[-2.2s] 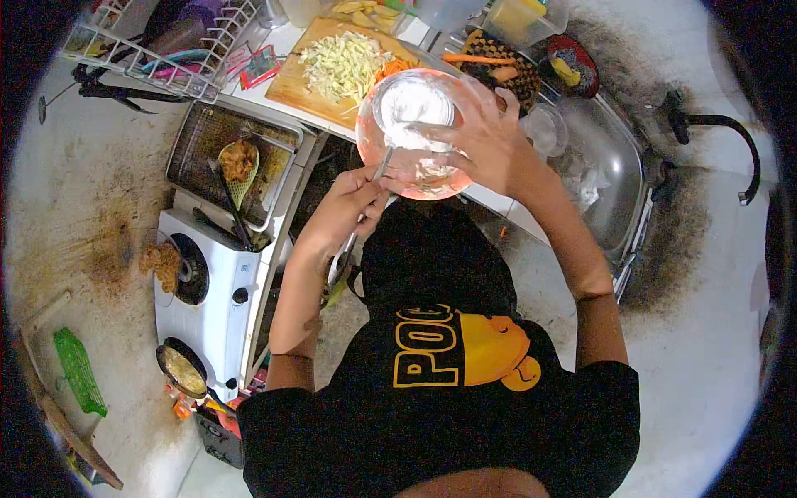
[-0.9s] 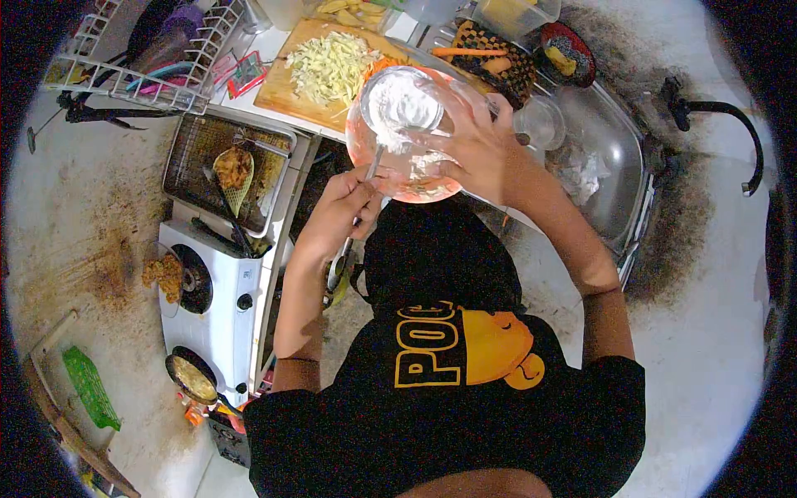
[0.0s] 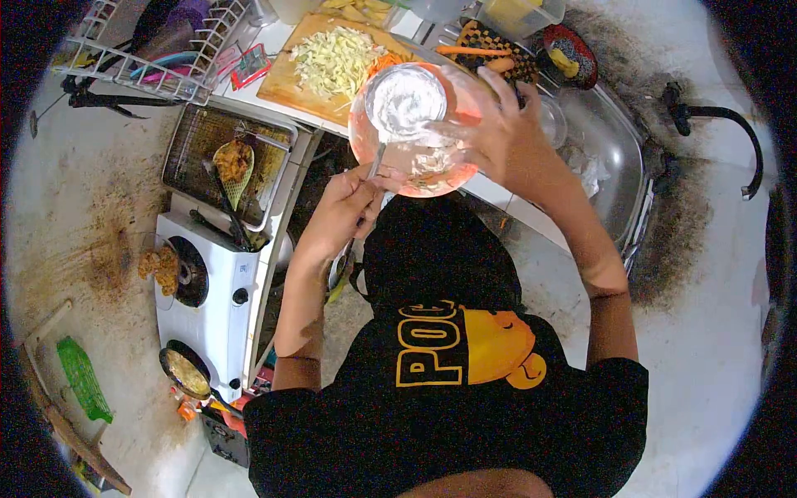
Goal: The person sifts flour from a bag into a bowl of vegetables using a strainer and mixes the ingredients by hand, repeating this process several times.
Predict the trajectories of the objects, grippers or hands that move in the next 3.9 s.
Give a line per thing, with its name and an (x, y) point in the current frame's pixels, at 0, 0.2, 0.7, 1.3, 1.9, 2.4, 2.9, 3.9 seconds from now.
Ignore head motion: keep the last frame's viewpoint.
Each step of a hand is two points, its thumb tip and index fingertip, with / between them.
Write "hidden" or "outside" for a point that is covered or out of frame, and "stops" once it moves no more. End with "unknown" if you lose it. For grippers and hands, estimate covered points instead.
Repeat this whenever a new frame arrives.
right hand: (461, 157)/(439, 124) (472, 131)/(456, 103) (454, 169)/(441, 137) (463, 126)/(444, 87) (459, 136)/(438, 100) (459, 146)/(425, 117) (460, 133)/(436, 100) (452, 120)/(432, 85)

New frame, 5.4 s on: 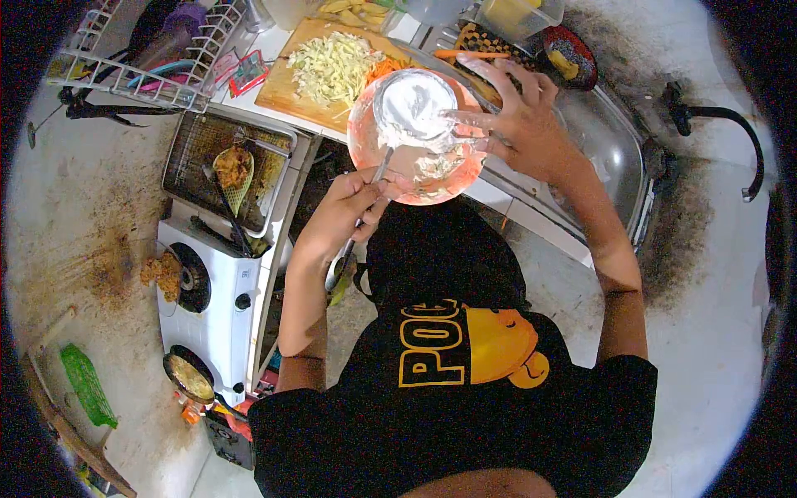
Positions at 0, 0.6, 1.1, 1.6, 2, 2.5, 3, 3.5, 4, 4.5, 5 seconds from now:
metal mesh strainer with handle: (415, 110) (424, 115) (415, 118) (429, 124) (415, 123) (416, 118) (410, 116) (413, 117) (410, 115) (404, 110) (384, 113)
left hand: (385, 187)/(407, 186) (387, 194)/(411, 193) (377, 199)/(402, 196) (388, 204)/(413, 203) (380, 200)/(401, 202) (381, 196)/(404, 195) (376, 193)/(400, 196) (378, 196)/(398, 196) (377, 193)/(399, 196) (370, 193)/(393, 192) (356, 193)/(380, 197)
right hand: (475, 145)/(462, 121) (445, 164)/(418, 134) (468, 185)/(443, 154) (451, 179)/(423, 145) (486, 174)/(468, 140) (478, 167)/(467, 123) (456, 175)/(449, 138) (445, 178)/(426, 144) (478, 158)/(463, 129) (457, 177)/(447, 137) (473, 141)/(468, 114)

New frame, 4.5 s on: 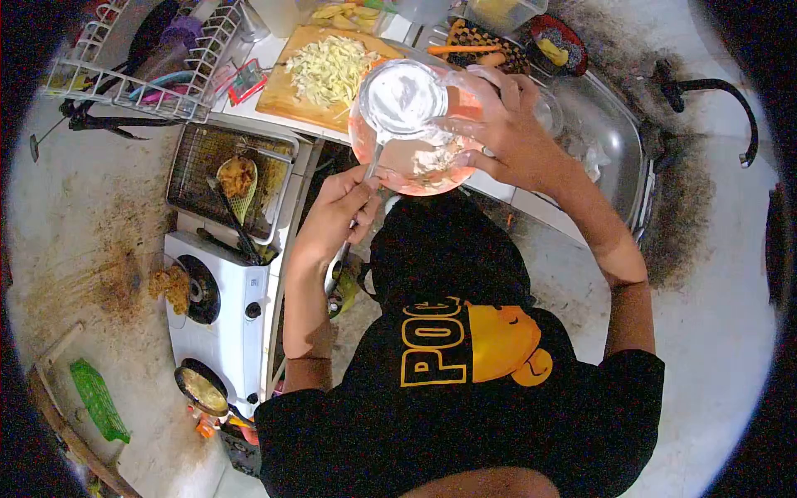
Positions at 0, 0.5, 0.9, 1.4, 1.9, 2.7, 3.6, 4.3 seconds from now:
metal mesh strainer with handle: (403, 101) (384, 104) (353, 103) (318, 118) (308, 128) (301, 141) (320, 124) (583, 156)
left hand: (375, 183)/(398, 181) (362, 183)/(386, 187) (336, 180)/(362, 185) (312, 194)/(335, 194) (306, 202)/(327, 200) (303, 213)/(323, 210) (313, 205)/(335, 203) (564, 217)/(563, 223)
right hand: (459, 162)/(447, 123) (472, 125)/(465, 99) (430, 149)/(429, 143) (417, 147)/(418, 142) (424, 132)/(425, 125) (402, 157)/(398, 153) (620, 126)/(617, 128) (601, 166)/(607, 170)

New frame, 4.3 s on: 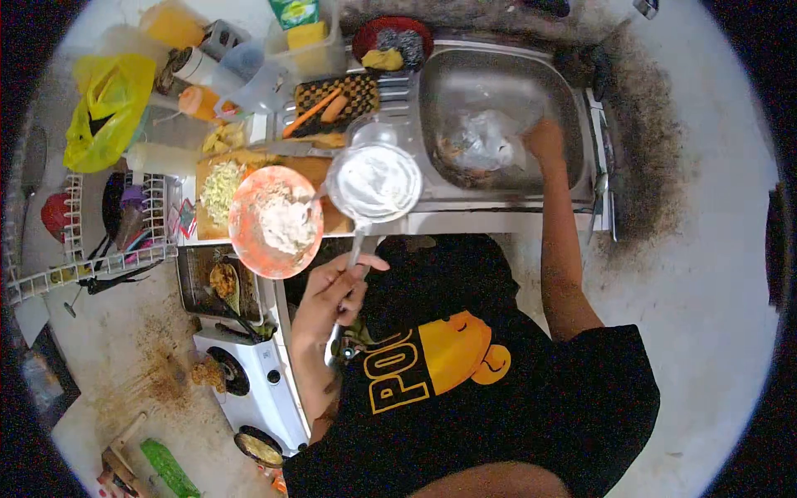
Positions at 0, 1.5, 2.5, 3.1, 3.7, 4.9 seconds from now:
metal mesh strainer with handle: (374, 184) (495, 123) (465, 119) (469, 123) (507, 98) (488, 130)
crumpled clear plastic bag: (481, 141) (481, 141) (476, 144) (478, 149) (458, 128) (468, 139)
left hand: (360, 266)/(379, 265) (474, 130)/(469, 115) (470, 152)/(466, 152) (476, 150)/(468, 140) (508, 146)/(504, 146) (118, 187)/(117, 191)
right hand: (526, 130)/(536, 130) (503, 134)/(499, 136) (482, 118)/(485, 120) (492, 125)/(486, 122) (522, 98)/(523, 93) (496, 130)/(503, 129)

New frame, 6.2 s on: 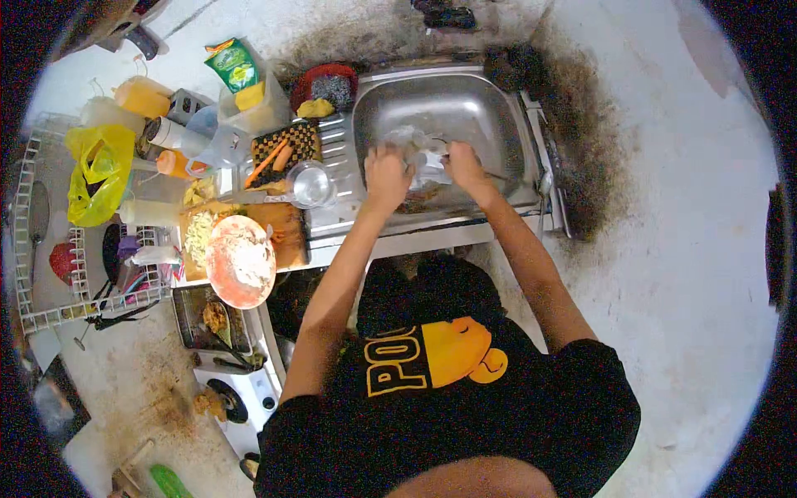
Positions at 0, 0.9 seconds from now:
metal mesh strainer with handle: (431, 156) (447, 110)
left hand: (409, 166)/(406, 160) (413, 160)/(409, 139)
right hand: (443, 155)/(449, 153) (473, 111)/(472, 113)

